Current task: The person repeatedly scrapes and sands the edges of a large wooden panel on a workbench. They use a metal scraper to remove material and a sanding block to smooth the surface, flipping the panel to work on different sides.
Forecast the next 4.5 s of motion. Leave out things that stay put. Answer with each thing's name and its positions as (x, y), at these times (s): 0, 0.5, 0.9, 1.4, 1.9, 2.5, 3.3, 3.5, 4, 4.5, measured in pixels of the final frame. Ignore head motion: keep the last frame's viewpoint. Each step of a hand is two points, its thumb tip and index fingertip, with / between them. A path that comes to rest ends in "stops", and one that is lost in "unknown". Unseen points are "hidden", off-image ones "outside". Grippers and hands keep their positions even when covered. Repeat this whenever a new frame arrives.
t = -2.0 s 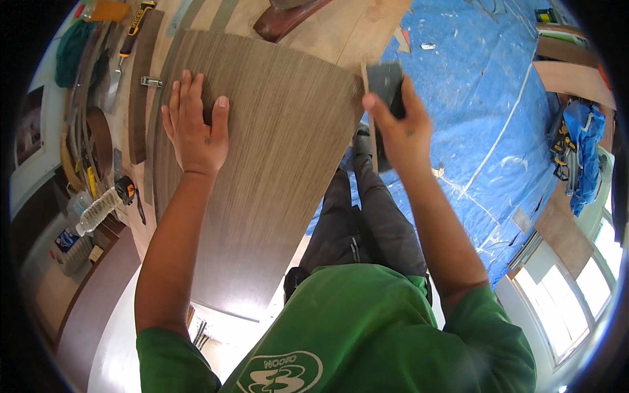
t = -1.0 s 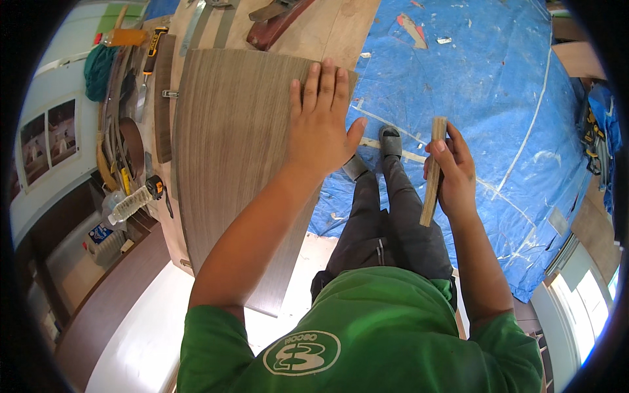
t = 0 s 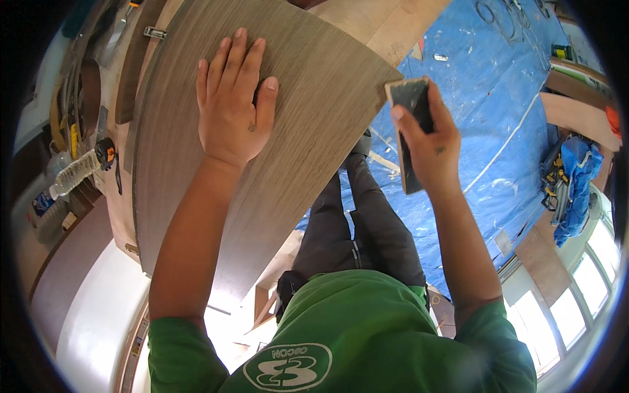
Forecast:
dark sanding block with wooden backing: (410, 133) (420, 114) (422, 103) (407, 135) (411, 116) (452, 231) (459, 250) (480, 223) (505, 155) (512, 108)
left hand: (270, 79)/(261, 42) (267, 78)/(262, 39) (268, 78)/(264, 36) (266, 80)/(263, 38) (267, 81)/(260, 39) (389, 113)/(403, 67) (348, 144)/(362, 101) (387, 86)/(387, 51) (359, 124)/(345, 87) (314, 214)/(278, 210)
right hand: (394, 109)/(421, 82) (404, 81)/(425, 65) (405, 76)/(432, 60) (390, 107)/(420, 85) (395, 88)/(422, 71) (450, 214)/(473, 195) (458, 234)/(470, 225) (479, 206)/(488, 197) (500, 153)/(504, 144) (499, 101)/(499, 83)

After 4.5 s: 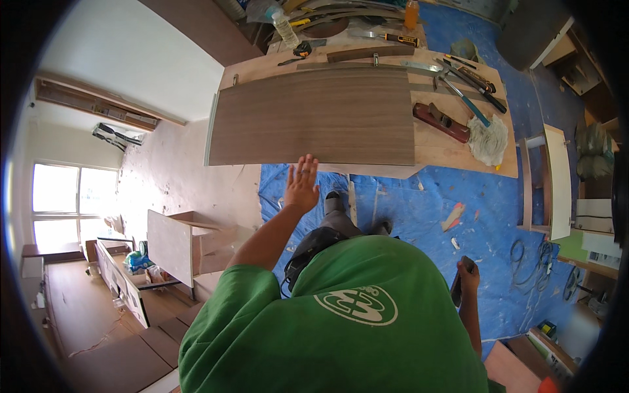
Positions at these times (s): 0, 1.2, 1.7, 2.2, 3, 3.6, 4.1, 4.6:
dark sanding block with wooden backing: (462, 279) (394, 199) (341, 184) (345, 191) (324, 212) (367, 271) (449, 244) (518, 222)
left hand: (316, 186)/(314, 160) (302, 113)/(308, 96) (302, 110)/(308, 93) (302, 111)/(308, 94) (303, 112)/(310, 97) (306, 115)/(312, 98) (291, 163)/(286, 158) (304, 224)/(296, 210)
right hand: (457, 264)/(468, 261) (390, 188)/(417, 185) (334, 182)/(357, 176) (340, 183)/(366, 184) (313, 211)/(341, 210) (356, 264)/(372, 269) (441, 234)/(447, 238) (513, 211)/(524, 217)

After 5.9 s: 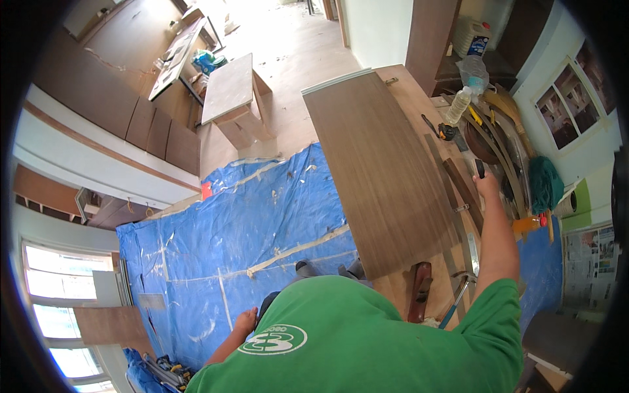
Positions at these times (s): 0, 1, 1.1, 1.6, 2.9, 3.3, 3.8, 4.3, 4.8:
dark sanding block with wooden backing: (480, 169) (479, 186) stops
left hand: (255, 308)/(255, 318) (331, 248)/(353, 233) (328, 244)/(351, 229) (329, 231)/(352, 225) (320, 218)/(345, 211) (288, 199)/(291, 189) (352, 229)/(350, 236) (348, 207)/(349, 218) (343, 191)/(346, 203)
right hand: (474, 176)/(482, 173) (445, 260)/(454, 250) (445, 262)/(453, 252) (396, 282)/(405, 277) (350, 331)/(351, 331) (464, 336)/(475, 333) (462, 335)/(474, 329) (463, 333)/(470, 329) (445, 343)/(449, 342)

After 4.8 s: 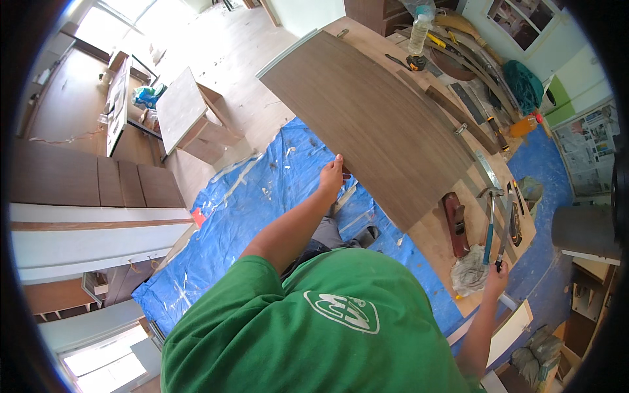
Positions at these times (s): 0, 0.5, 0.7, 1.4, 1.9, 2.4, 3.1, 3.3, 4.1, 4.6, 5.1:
long metal file with black handle: (506, 228) (513, 260) (499, 268) (484, 267) (453, 248) (330, 224) (309, 159) (304, 161) (321, 163) (325, 159) (296, 154)
left hand: (339, 155)/(347, 166) (368, 191)/(362, 205) (383, 212)/(369, 224) (372, 244)/(369, 244) (366, 122)/(369, 115) (361, 122)/(384, 119) (368, 124)/(393, 121) stops
right hand: (494, 265)/(496, 263) (495, 261)/(491, 270) (492, 260)/(488, 271) (475, 264)/(473, 262) (451, 251)/(441, 250) (324, 225)/(330, 232) (292, 163)/(309, 163) (293, 162)/(305, 167) (323, 165)/(309, 167) (331, 164)/(319, 165) (278, 158)/(297, 154)

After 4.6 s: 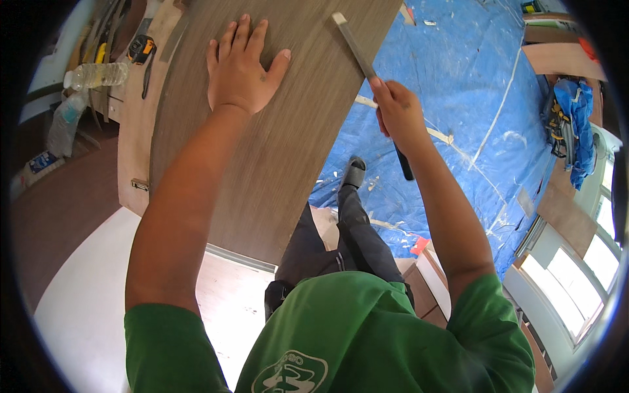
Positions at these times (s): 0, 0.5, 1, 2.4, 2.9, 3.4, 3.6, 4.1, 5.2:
long metal file with black handle: (376, 90) (376, 145) (381, 132) (385, 108) (383, 104) (389, 99) (394, 39) (399, 32) (410, 42)
right hand: (374, 83)/(376, 104) (389, 171)/(379, 143) (391, 149)/(382, 123) (393, 125)/(384, 101) (393, 119)/(386, 94) (399, 112)/(390, 85) (398, 53)/(390, 28) (399, 47)/(394, 28) (409, 49)/(406, 28)

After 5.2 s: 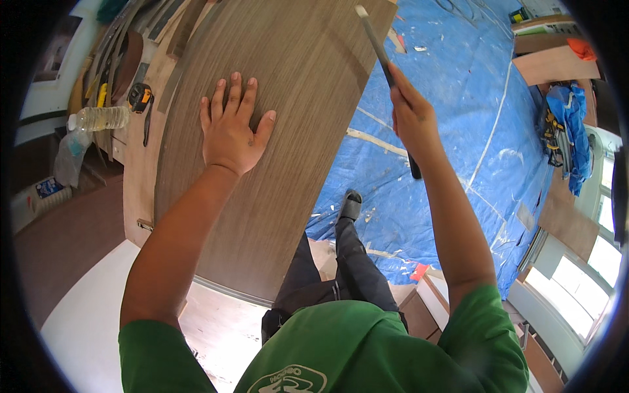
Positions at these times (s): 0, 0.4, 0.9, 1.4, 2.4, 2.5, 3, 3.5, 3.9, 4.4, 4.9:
long metal file with black handle: (394, 86) (385, 137) (386, 102) (386, 121) (392, 110) (388, 73) (389, 66) (389, 76) (393, 60) (419, 49) (448, 171)
right hand: (393, 95)/(390, 72) (392, 162)/(387, 133) (391, 126)/(382, 94) (395, 142)/(384, 111) (396, 118)/(386, 93) (392, 88)/(383, 64) (391, 80)/(380, 57) (387, 88)/(380, 65) (390, 72)/(381, 49) (410, 46)/(407, 31) (438, 163)/(436, 175)

